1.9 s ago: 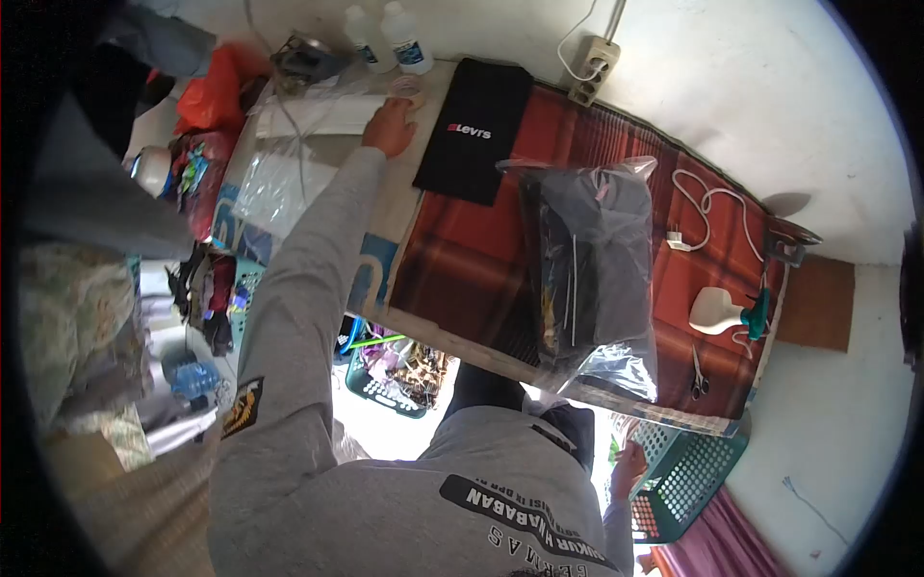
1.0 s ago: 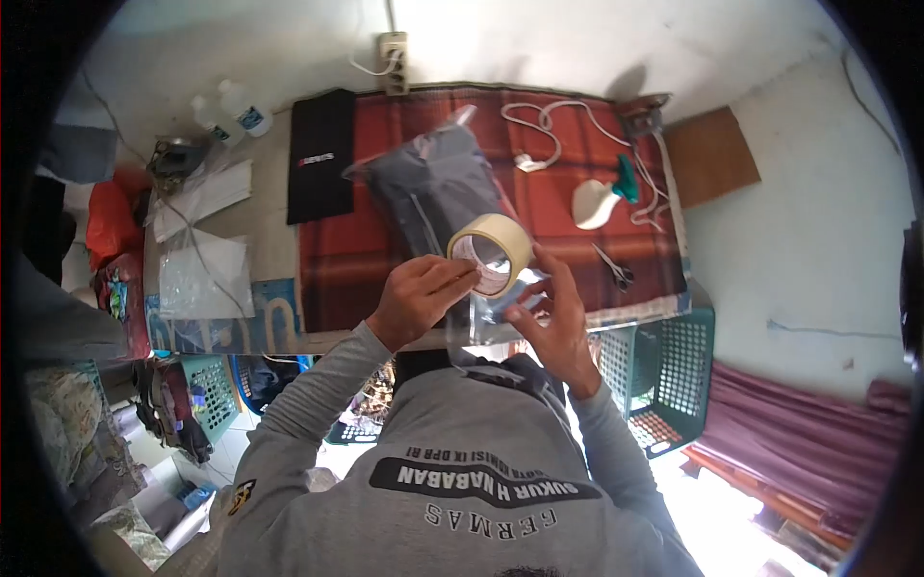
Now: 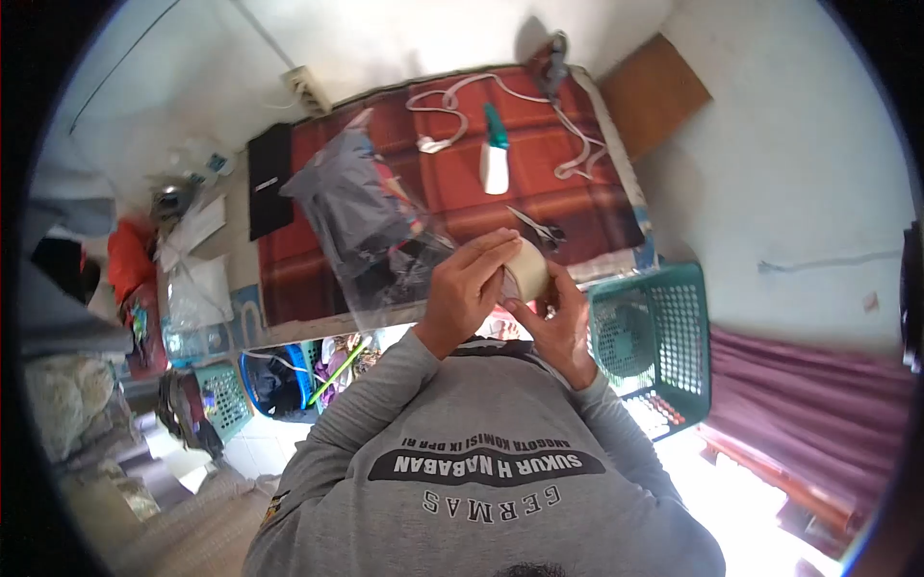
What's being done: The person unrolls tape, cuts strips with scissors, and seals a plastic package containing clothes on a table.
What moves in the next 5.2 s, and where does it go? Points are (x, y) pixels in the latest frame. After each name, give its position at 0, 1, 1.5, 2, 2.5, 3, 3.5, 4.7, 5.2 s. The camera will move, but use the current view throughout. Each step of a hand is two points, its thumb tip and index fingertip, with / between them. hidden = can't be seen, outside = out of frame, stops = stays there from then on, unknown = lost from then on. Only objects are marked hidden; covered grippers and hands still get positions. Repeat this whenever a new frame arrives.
roll of clear packing tape: (523, 271) (406, 282) (446, 310) (508, 359) (564, 408) (550, 492) (514, 504) (330, 511) (337, 552)
black Levi's cloth: (270, 182) (270, 182) (270, 182) (265, 179) (278, 387) (447, 482) (485, 567) outside outside
left hand: (496, 263)/(514, 239) (396, 286)/(418, 288) (264, 227)/(279, 227) (258, 207)/(258, 211) (254, 420)/(253, 409) (441, 506)/(441, 502) (471, 576)/(471, 572) outside outside
right hand: (508, 302)/(533, 267) (411, 312)/(406, 294) (469, 288)/(455, 299) (530, 356)/(520, 351) (581, 408)/(566, 386) (563, 489)/(546, 478) (509, 508)/(507, 501) (325, 511)/(328, 506) (330, 551)/(337, 548)

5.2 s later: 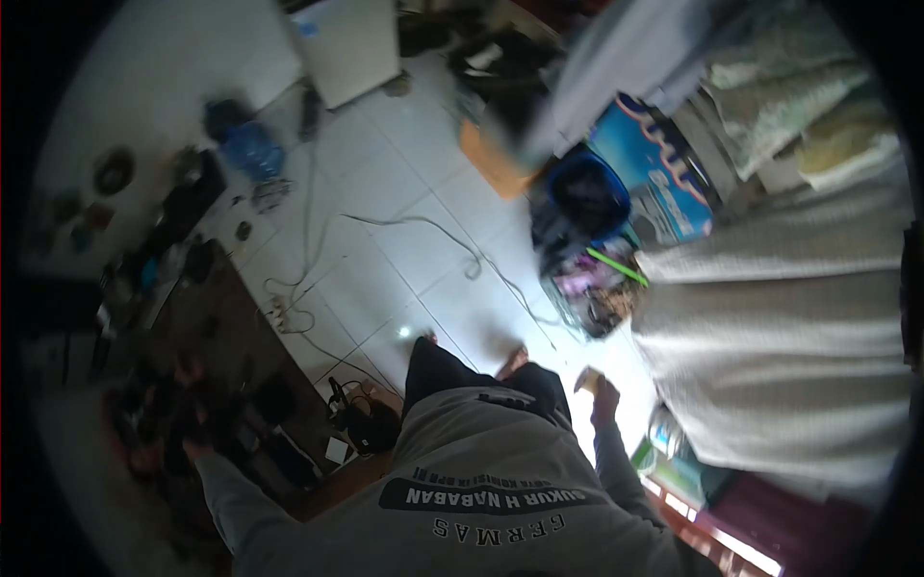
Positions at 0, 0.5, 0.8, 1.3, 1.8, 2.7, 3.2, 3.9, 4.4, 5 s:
roll of clear packing tape: (589, 382) (569, 341) (563, 340) (556, 346) (566, 365) (700, 512) (747, 483) (791, 395) (804, 385) (806, 370)
left hand: (204, 423)/(190, 426) (198, 394)/(190, 397) (202, 385)/(197, 388) (205, 382)/(204, 382) (316, 336)/(320, 326) (704, 501)/(707, 502) (750, 473)/(751, 475) (789, 387)/(791, 381) (810, 380)/(807, 377) (814, 361)/(811, 361)
right hand: (600, 376)/(592, 378) (585, 353)/(580, 336) (578, 350)/(574, 334) (571, 355)/(567, 338) (583, 372)/(575, 361) (703, 521)/(697, 515) (749, 489)/(744, 487) (796, 403)/(792, 398) (803, 388)/(800, 386) (805, 373)/(801, 372)

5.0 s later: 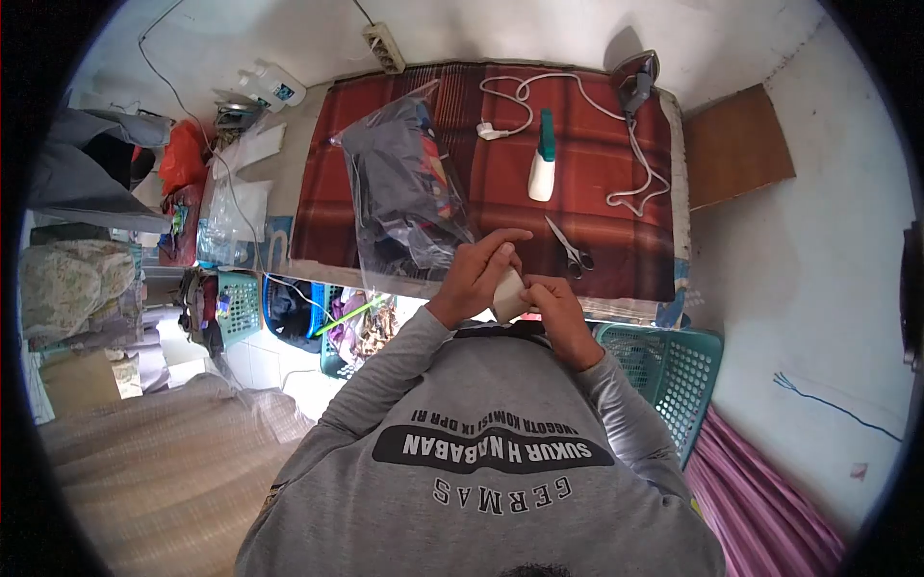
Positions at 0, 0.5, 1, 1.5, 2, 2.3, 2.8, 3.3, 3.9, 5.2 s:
roll of clear packing tape: (507, 294) (463, 281) (464, 283) (456, 276) (455, 275) (464, 279) (465, 276) (468, 270) (470, 268) (470, 250)
left hand: (509, 247)/(527, 239) (455, 228)/(478, 222) (453, 230)/(476, 222) (440, 223)/(463, 218) (437, 221)/(461, 214) (450, 240)/(461, 227) (455, 273)/(461, 259) (450, 268)/(454, 254) (453, 265)/(451, 257) (437, 232)/(461, 240)
right hand: (523, 292)/(509, 301) (481, 281)/(462, 282) (483, 287)/(465, 284) (477, 286)/(457, 282) (465, 281)/(456, 276) (465, 286)/(468, 264) (464, 282)/(469, 262) (461, 281)/(470, 257) (464, 278)/(471, 257) (466, 274)/(468, 263)

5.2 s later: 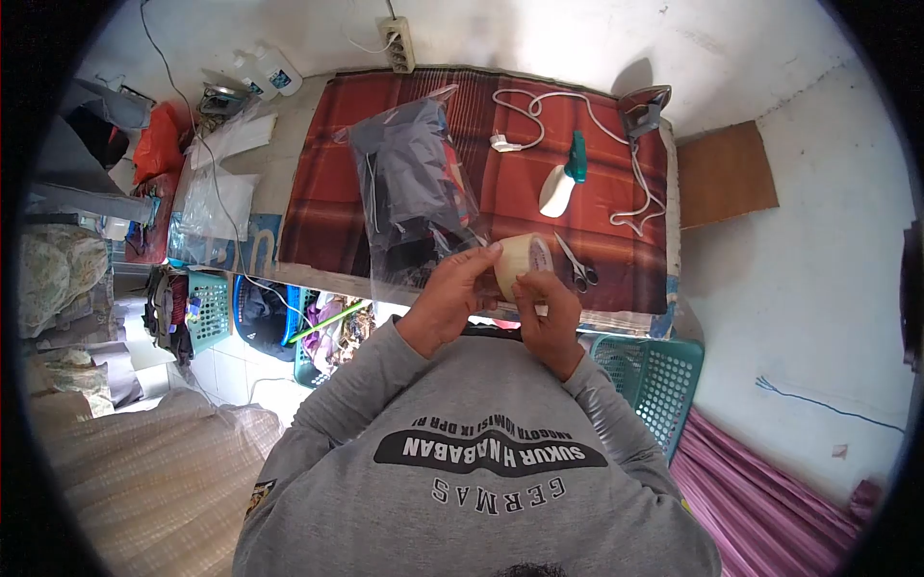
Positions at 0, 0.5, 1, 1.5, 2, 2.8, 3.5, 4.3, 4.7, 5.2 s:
roll of clear packing tape: (523, 265) (533, 264) (527, 266) (522, 265) (520, 265) (517, 265) (518, 267) (499, 271) stops
left hand: (490, 245)/(510, 254) (499, 264)/(517, 262) (495, 272)/(509, 268) (488, 271)/(504, 267) (485, 270)/(502, 268) (487, 278)/(503, 270) (488, 274)/(502, 264) (506, 310)/(495, 246) stops
right hand: (516, 288)/(520, 278) (521, 292)/(535, 270) (511, 295)/(526, 271) (505, 295)/(519, 271) (503, 296)/(515, 269) (503, 297)/(515, 270) (513, 290)/(532, 256) (508, 277)/(497, 264) (498, 286)/(491, 261) (501, 289)/(489, 258)

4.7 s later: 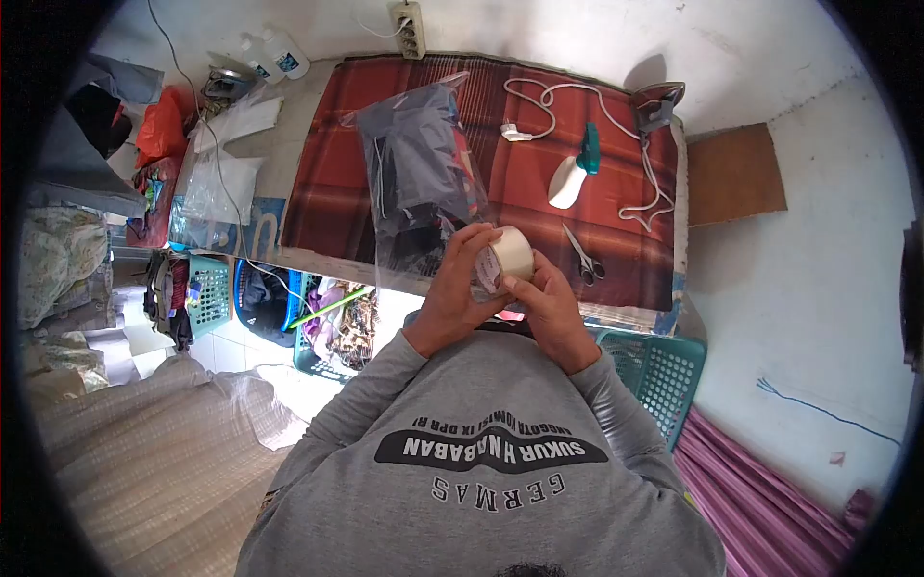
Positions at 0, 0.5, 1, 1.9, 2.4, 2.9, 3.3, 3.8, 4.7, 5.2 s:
roll of clear packing tape: (504, 260) (506, 260) (504, 260) (501, 265) (499, 269) (490, 272) (487, 271) (491, 267) (490, 260) (492, 259)
left hand: (512, 295)/(501, 232) (511, 295)/(503, 234) (510, 298)/(502, 237) (506, 299)/(499, 236) (509, 305)/(496, 241) (499, 308)/(485, 242) (496, 306)/(483, 240) (499, 305)/(487, 237) (496, 299)/(485, 230) (498, 297)/(484, 230)
right hand: (509, 276)/(501, 250) (510, 279)/(499, 248) (509, 284)/(497, 246) (505, 283)/(493, 249) (507, 286)/(493, 255) (502, 285)/(483, 257) (498, 283)/(481, 258) (507, 278)/(488, 256) (507, 271)/(490, 251) (511, 269)/(493, 249)

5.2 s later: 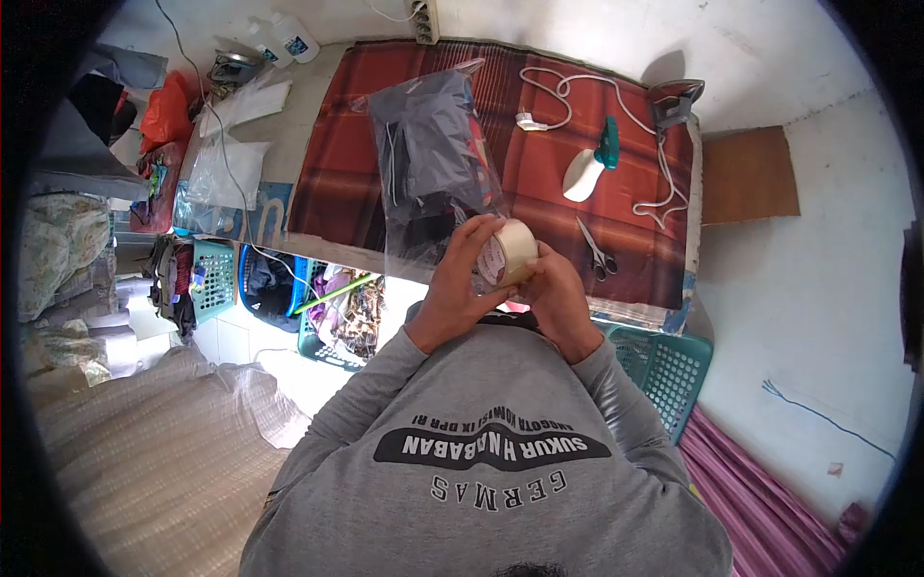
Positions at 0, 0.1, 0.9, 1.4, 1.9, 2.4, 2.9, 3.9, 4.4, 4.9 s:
roll of clear packing tape: (508, 252) (509, 253) (509, 255) (512, 242) (512, 242) (506, 248) (499, 254) (488, 276) (481, 308) (486, 309)
left hand: (513, 291)/(502, 222) (513, 293)/(504, 223) (514, 293)/(504, 225) (499, 272)/(487, 219) (486, 259)/(485, 247) (487, 252)/(481, 246) (485, 261)/(481, 241) (480, 265)/(486, 252) (484, 282)/(490, 272) (498, 293)/(502, 267)
right hand: (527, 263)/(510, 242) (527, 262)/(510, 242) (526, 263)/(510, 247) (517, 274)/(507, 253) (511, 272)/(508, 250) (504, 271)/(502, 251) (501, 273)/(494, 256) (489, 281)/(478, 264) (504, 283)/(504, 264) (516, 287)/(515, 279)

